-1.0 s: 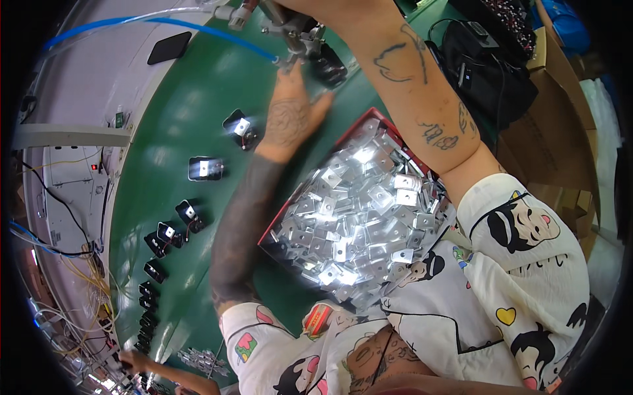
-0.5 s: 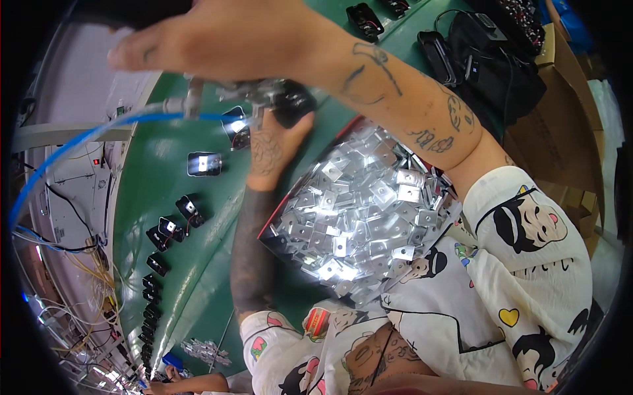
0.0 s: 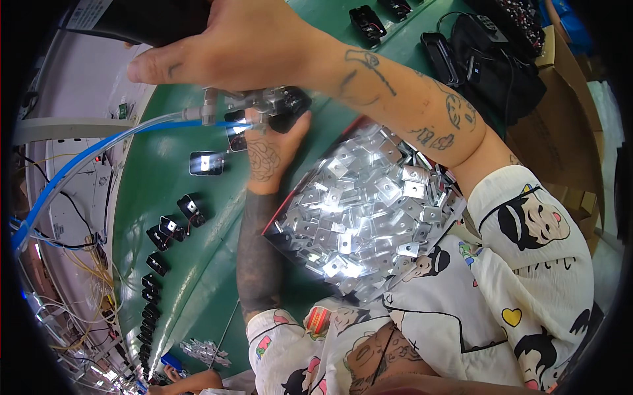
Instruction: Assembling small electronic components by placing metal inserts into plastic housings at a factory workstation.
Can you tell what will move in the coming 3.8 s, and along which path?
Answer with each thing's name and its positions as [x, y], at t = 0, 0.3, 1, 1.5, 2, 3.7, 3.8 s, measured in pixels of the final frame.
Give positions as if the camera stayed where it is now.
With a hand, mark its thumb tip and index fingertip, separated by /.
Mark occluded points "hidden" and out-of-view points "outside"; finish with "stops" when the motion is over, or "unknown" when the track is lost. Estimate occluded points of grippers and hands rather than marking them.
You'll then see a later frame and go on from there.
pneumatic screwdriver with blue hose: [235, 94] [236, 96] [238, 83] [237, 82] [238, 83] [237, 61] [239, 60]
black plastic housing: [289, 110] [288, 110] [284, 108] [280, 108] [280, 107] [275, 117] [276, 117]
left hand: [302, 119]/[275, 108] [303, 118]/[275, 103] [299, 112]/[269, 91] [296, 108]/[263, 87] [298, 109]/[260, 88] [260, 117]/[257, 113] [262, 116]/[259, 112]
right hand: [145, 78]/[159, 52] [147, 82]/[157, 56] [138, 74]/[140, 53] [142, 64]/[138, 41] [142, 62]/[134, 39] [156, 23]/outside [154, 21]/outside

